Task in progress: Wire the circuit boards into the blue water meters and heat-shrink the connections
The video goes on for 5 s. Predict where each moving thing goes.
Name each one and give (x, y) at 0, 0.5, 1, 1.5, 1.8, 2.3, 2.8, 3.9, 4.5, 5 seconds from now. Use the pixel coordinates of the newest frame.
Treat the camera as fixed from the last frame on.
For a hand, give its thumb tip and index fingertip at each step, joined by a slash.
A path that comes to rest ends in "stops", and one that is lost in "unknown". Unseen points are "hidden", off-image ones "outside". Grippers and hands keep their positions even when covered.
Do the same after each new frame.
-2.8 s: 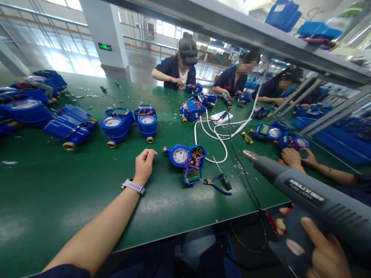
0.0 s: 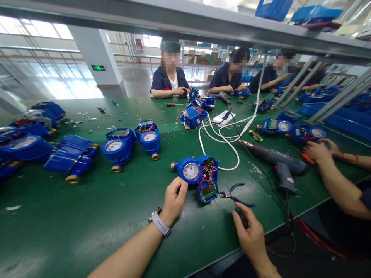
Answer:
green-handled screwdriver: (239, 210) (228, 202) (226, 206) (238, 230) (235, 253) (229, 256) (226, 250) (226, 246) (224, 242) (222, 241)
green LCD circuit board in blue tray: (208, 192) (208, 193) (204, 198) (202, 208) (202, 211) (201, 214) (203, 214) (204, 212) stops
left hand: (185, 182)/(184, 193) (198, 185)/(202, 196) (200, 180)/(214, 188) (205, 195)/(215, 203) (197, 185)/(215, 204) (204, 193)/(216, 204) (204, 190)/(216, 206) (203, 194)/(214, 200) stops
right hand: (234, 212)/(235, 205) (225, 199)/(223, 197) (222, 207)/(220, 204) (239, 234)/(236, 223) (239, 257)/(228, 241) (230, 266)/(216, 242) (229, 261)/(214, 242) (228, 257)/(211, 238) stops

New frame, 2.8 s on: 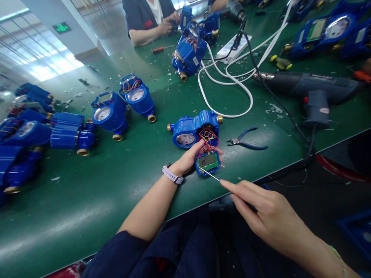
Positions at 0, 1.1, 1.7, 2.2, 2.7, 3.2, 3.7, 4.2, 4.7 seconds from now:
green-handled screwdriver: (228, 188) (228, 188) (226, 185) (225, 185) (221, 186) (223, 184) (226, 187) (229, 186) (228, 192)
left hand: (205, 138)/(222, 153) (203, 142)/(219, 147) (206, 142)/(217, 147) (205, 143)/(218, 147) (204, 143)/(217, 147) (167, 151)/(172, 149) (190, 148)/(201, 150) (199, 143)/(216, 144) (193, 149)/(214, 150)
right hand: (234, 195)/(219, 182) (234, 192)/(216, 180) (233, 192)/(217, 181) (235, 193)/(216, 181) (230, 195)/(212, 182) (231, 193)/(216, 180) (230, 195)/(217, 183) (232, 192)/(218, 180) (237, 202)/(220, 187)

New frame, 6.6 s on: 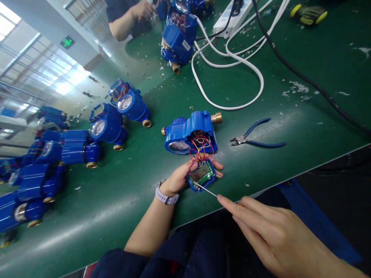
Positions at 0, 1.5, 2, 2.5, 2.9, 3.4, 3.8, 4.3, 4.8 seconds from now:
green-handled screwdriver: (223, 200) (222, 198) (219, 200) (217, 199) (216, 198) (215, 196) (217, 204) hidden hidden
left hand: (199, 161)/(215, 161) (194, 160)/(213, 156) (195, 158)/(213, 156) (192, 159)/(212, 155) (190, 157)/(212, 154) (190, 156)/(210, 154) (192, 157)/(211, 154) (192, 158)/(211, 155) (190, 157)/(208, 153)
right hand: (243, 214)/(217, 199) (256, 222)/(220, 199) (233, 213)/(214, 197) (228, 213)/(213, 196) (224, 210)/(210, 195) (224, 207)/(208, 192) (220, 209)/(205, 194) (225, 197)/(197, 179) (206, 197)/(193, 177)

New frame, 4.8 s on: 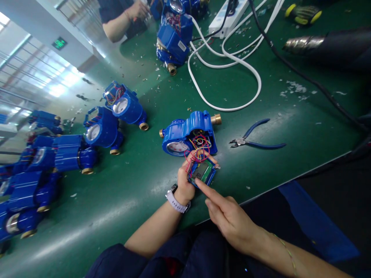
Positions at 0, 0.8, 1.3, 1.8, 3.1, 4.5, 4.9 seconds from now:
green-handled screwdriver: hidden (225, 220) (225, 198) (224, 195) (223, 201) (219, 198) (216, 198)
right hand: (207, 202)/(193, 181) (234, 239)/(215, 217) (249, 211)/(224, 199) (272, 210)/(227, 198) (264, 220)/(226, 206) (239, 213)/(215, 200) (232, 211)/(211, 199)

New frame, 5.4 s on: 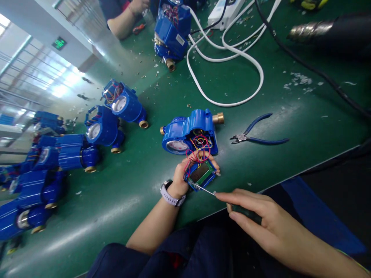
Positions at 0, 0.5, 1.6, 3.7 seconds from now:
right hand: (232, 208)/(214, 195) (232, 206)/(210, 196) (234, 209)/(214, 201) (216, 204)/(195, 187)

